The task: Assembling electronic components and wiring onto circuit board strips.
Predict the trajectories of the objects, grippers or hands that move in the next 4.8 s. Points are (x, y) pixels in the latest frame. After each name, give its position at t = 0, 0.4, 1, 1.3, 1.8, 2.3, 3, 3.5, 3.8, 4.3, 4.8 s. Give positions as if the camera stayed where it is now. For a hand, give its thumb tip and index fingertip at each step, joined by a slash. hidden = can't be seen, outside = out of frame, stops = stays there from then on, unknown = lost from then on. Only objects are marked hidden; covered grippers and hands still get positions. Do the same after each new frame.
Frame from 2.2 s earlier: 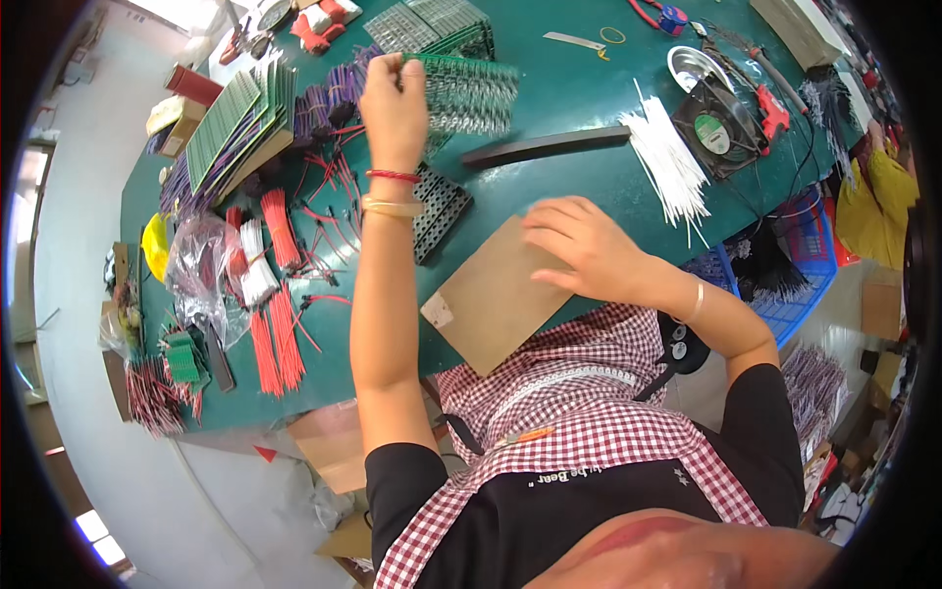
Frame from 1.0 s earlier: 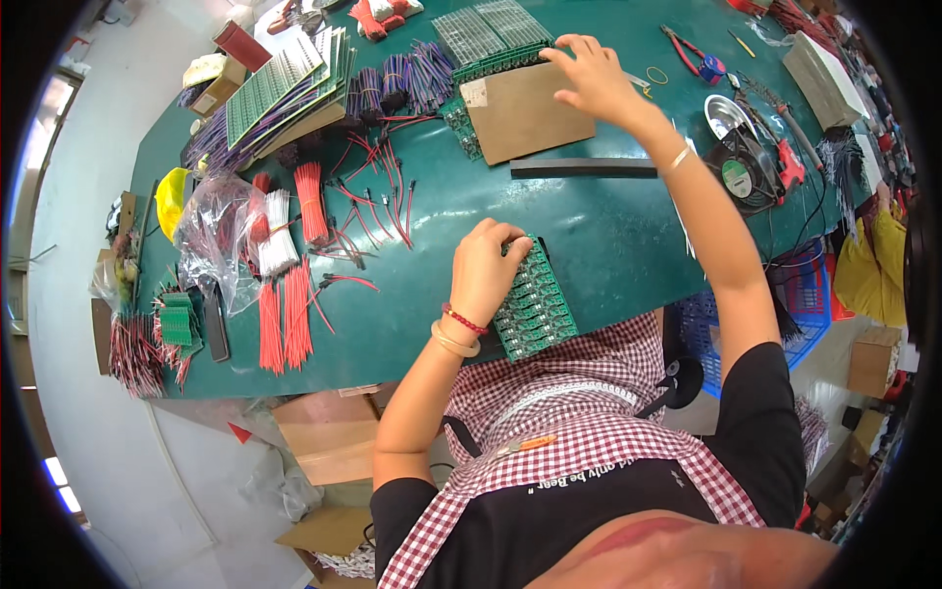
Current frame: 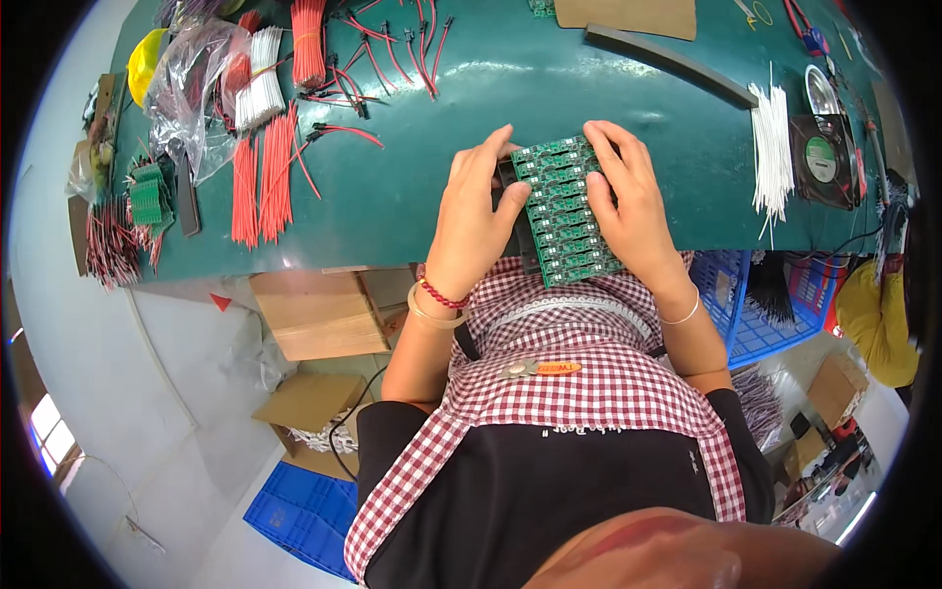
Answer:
green circuit board panel: (568, 211) (563, 208) (566, 231) stops
black perforated fixture: (542, 209) (548, 209) (574, 214) stops
clear plastic bag of wires: (199, 88) (199, 88) (199, 88) (186, 89) (202, 76) (188, 88) (204, 74) (186, 93) (208, 71) (187, 76) (178, 105)
bunch of red-black connector wires: hidden hidden hidden hidden hidden hidden hidden hidden (191, 69) (213, 61) (377, 27)
left hand: (520, 187)/(510, 129) (508, 180)/(511, 132) (423, 129)/(414, 96) (220, 115)/(224, 102) (220, 49)/(203, 37) (223, 60)/(207, 56) (242, 48)/(217, 51) (205, 47)/(177, 47) (209, 31)/(202, 22) (239, 69)/(225, 62) (399, 13)/(324, 22)
right hand: (597, 177)/(592, 128) (601, 171)/(593, 124) (619, 162)/(621, 107) (687, 159)/(689, 112) (681, 150)/(680, 105) (711, 167)/(703, 132) (723, 168)/(713, 142) (695, 178)/(682, 157) (730, 186)/(717, 169) (712, 184)/(697, 168) (688, 177)/(669, 159)

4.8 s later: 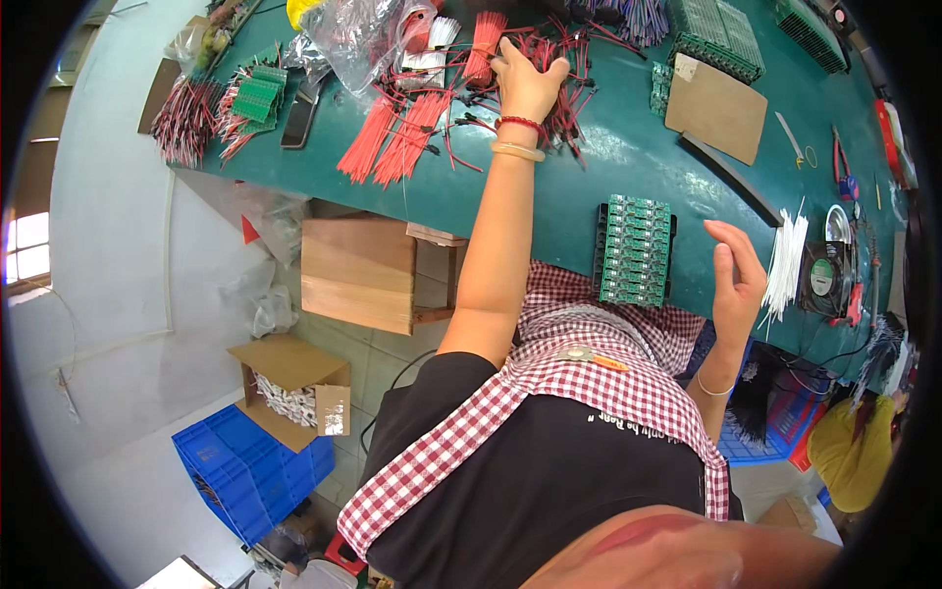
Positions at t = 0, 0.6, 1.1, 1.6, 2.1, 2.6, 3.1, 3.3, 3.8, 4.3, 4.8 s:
left hand: (562, 65)/(502, 40) (409, 140)/(397, 129) (425, 143)/(409, 139) (402, 130)/(397, 119) (402, 80)/(401, 79) (503, 79)/(490, 70) (436, 164)/(436, 154) (425, 168)/(423, 149) (451, 137)/(440, 116) (460, 64)/(455, 68) (520, 86)/(516, 97)
right hand: (721, 243)/(712, 230) (426, 111)/(428, 93) (397, 89)/(397, 82) (528, 75)/(519, 59) (443, 85)/(441, 75) (552, 64)/(548, 55) (442, 159)/(456, 91) (451, 149)/(457, 120) (571, 112)/(570, 104) (565, 112)/(578, 98) (570, 93)/(588, 90)

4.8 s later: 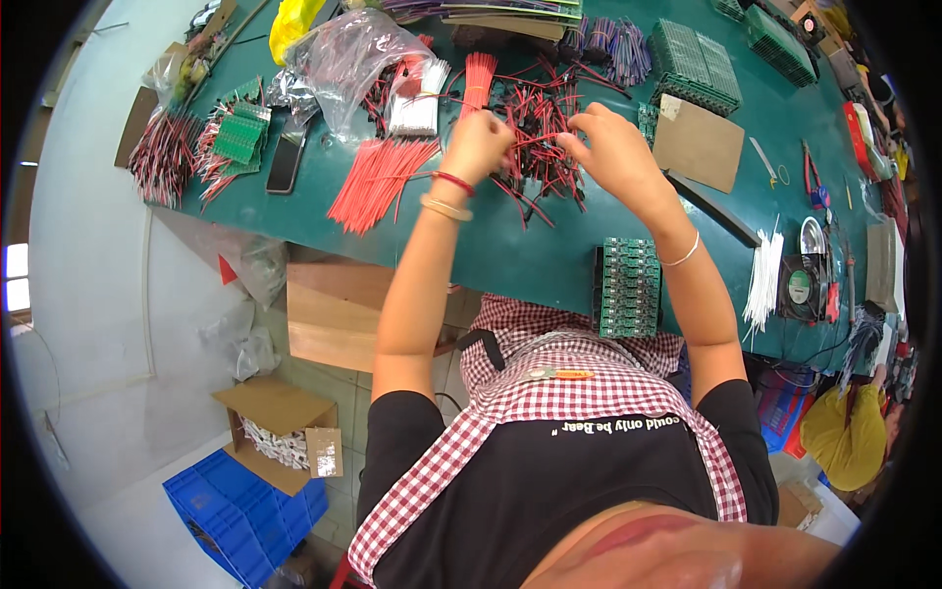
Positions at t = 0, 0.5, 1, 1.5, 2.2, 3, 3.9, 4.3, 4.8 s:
bundle of red wires: (475, 85) (475, 87) (471, 59) (483, 49) (507, 162) (466, 220) (365, 225) (385, 233) (405, 232)
yellow rubber band: hidden hidden (473, 65) (484, 95) (507, 168) (474, 231) (573, 304) (609, 291) (619, 287)
left hand: (510, 132)/(505, 142) (422, 101)/(420, 95) (466, 125)/(461, 108) (464, 125)/(457, 123) (423, 174)/(409, 174) (459, 189)/(481, 177) (368, 201)/(368, 203) (402, 211)/(402, 195) (415, 204)/(420, 192)
right hand: (563, 141)/(578, 137) (478, 82)/(493, 80) (456, 58)/(476, 56) (476, 50)/(494, 29) (511, 155)/(495, 148) (496, 230)/(497, 215) (595, 306)/(588, 312) (615, 278)/(616, 288) (629, 275)/(626, 282)

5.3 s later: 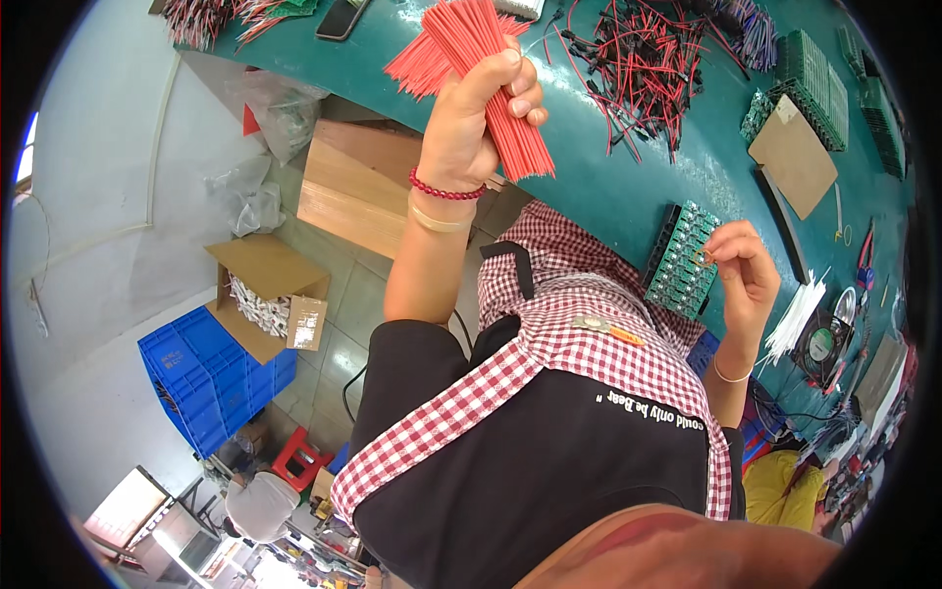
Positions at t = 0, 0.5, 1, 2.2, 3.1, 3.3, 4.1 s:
bundle of red wires: (493, 88) (508, 85) (475, 40) (445, 44) (450, 49) (439, 52) (524, 69)
yellow rubber band: (704, 258) (700, 256) (713, 266) (760, 279) (842, 240) hidden hidden
left hand: (508, 54)/(515, 51) (556, 87)/(548, 72) (487, 55)/(463, 45) (460, 55)/(431, 26) (466, 68)/(421, 23) (456, 71)/(409, 29) (739, 224)/(769, 207)
right hand: (718, 255)/(716, 258) (712, 255)/(710, 259) (723, 264)/(722, 270) (775, 282)/(774, 283) (848, 255)/(849, 241) (821, 316)/(825, 306) (779, 307)/(797, 323)

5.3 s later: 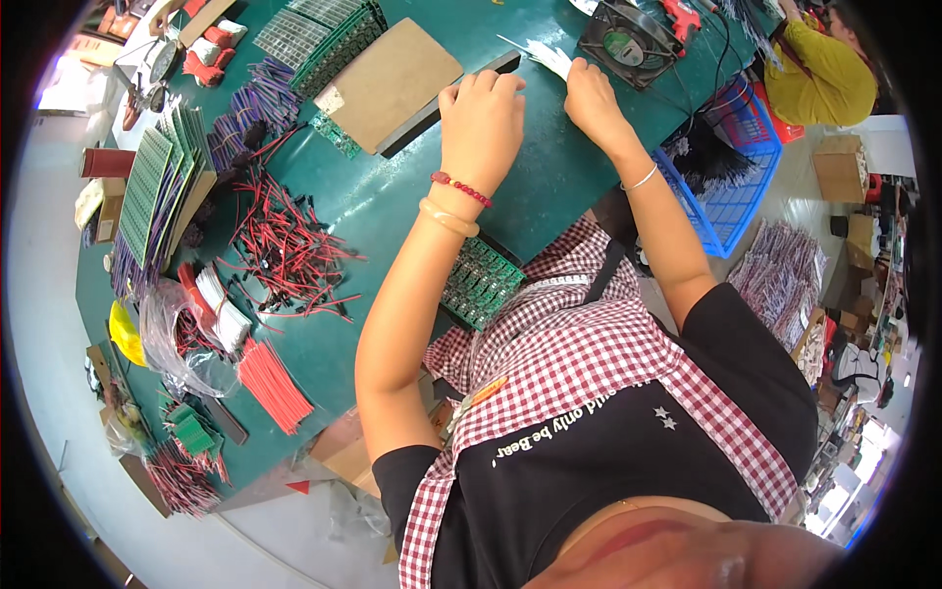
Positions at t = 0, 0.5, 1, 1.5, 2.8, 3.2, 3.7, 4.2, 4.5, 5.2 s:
green circuit board panel: (471, 277) (471, 277) (471, 277) (471, 277) (471, 277) (471, 277) (471, 277) (471, 277) (456, 265) (451, 258)
black perforated fixture: (474, 275) (474, 275) (474, 275) (474, 275) (474, 275) (474, 275) (474, 275) (474, 275) (474, 275) (453, 262)
bunch of white wires: (565, 71) (561, 72) (602, 74) (605, 72) (583, 82) (570, 87) (559, 91) (552, 119) stops
small handful of red-black connector wires: hidden hidden hidden hidden hidden hidden hidden hidden (274, 242) (392, 270)
left hand: (519, 97)/(518, 86) (520, 109)/(521, 100) (548, 117)/(547, 94) (584, 141)/(563, 87) (536, 169)/(515, 117) (333, 281)/(322, 269) (264, 264)/(259, 264) (302, 235)/(293, 234) (274, 238)/(269, 234) (406, 271)/(417, 288)
right hand: (575, 89)/(579, 76) (573, 89)/(579, 73) (573, 65)/(582, 58) (584, 34)/(586, 49) (549, 73)/(557, 77) (544, 88)/(575, 72) (533, 89)/(560, 45) (472, 206)/(459, 168) (465, 321)/(415, 250) (465, 307)/(415, 251)

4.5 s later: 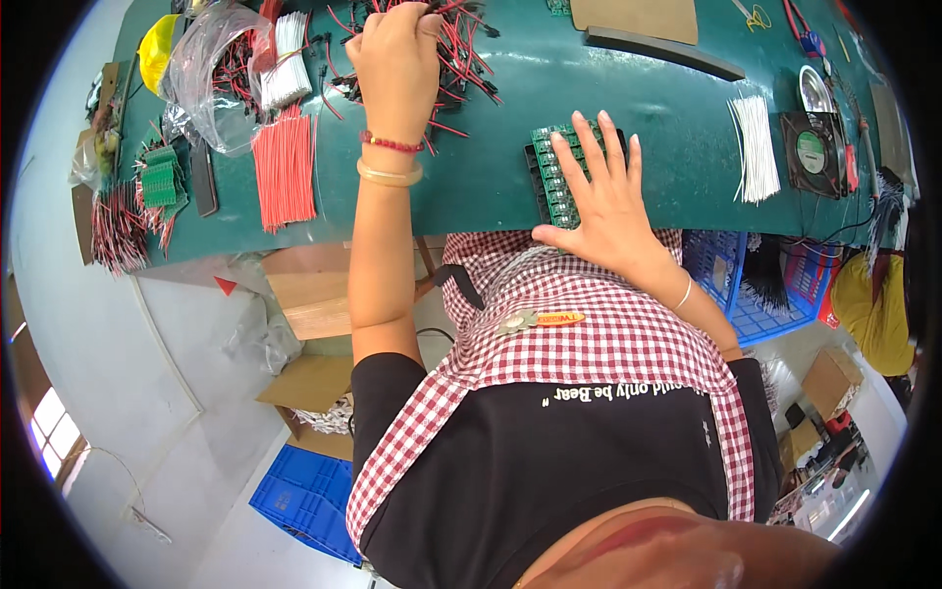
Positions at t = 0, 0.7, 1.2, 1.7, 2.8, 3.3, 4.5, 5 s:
green circuit board panel: (577, 180) (577, 170) (586, 148) (587, 121) (596, 153) (608, 155) stops
black perforated fixture: (573, 183) (578, 176) (579, 168) (580, 138) (593, 148) stops
small handful of red-black connector wires: (427, 21) (517, 136) (513, 126) (523, 99) (534, 109) (555, 154) (542, 140) (543, 148)
single red-black connector wire: hidden hidden hidden hidden hidden hidden (617, 90) (623, 110)
left hand: (433, 17)/(426, 10) (532, 148)/(527, 171) (522, 130)/(532, 151) (533, 103)/(540, 123) (543, 116)/(543, 139) (556, 158)/(541, 168) (571, 140)/(566, 148) (575, 154)/(570, 155)
right hand: (542, 233)/(558, 137) (551, 222)/(556, 138) (562, 180)/(572, 108) (566, 143)/(581, 70) (567, 172)/(579, 105) (607, 137)/(596, 123) (593, 121)/(588, 117) (608, 125)/(605, 125)

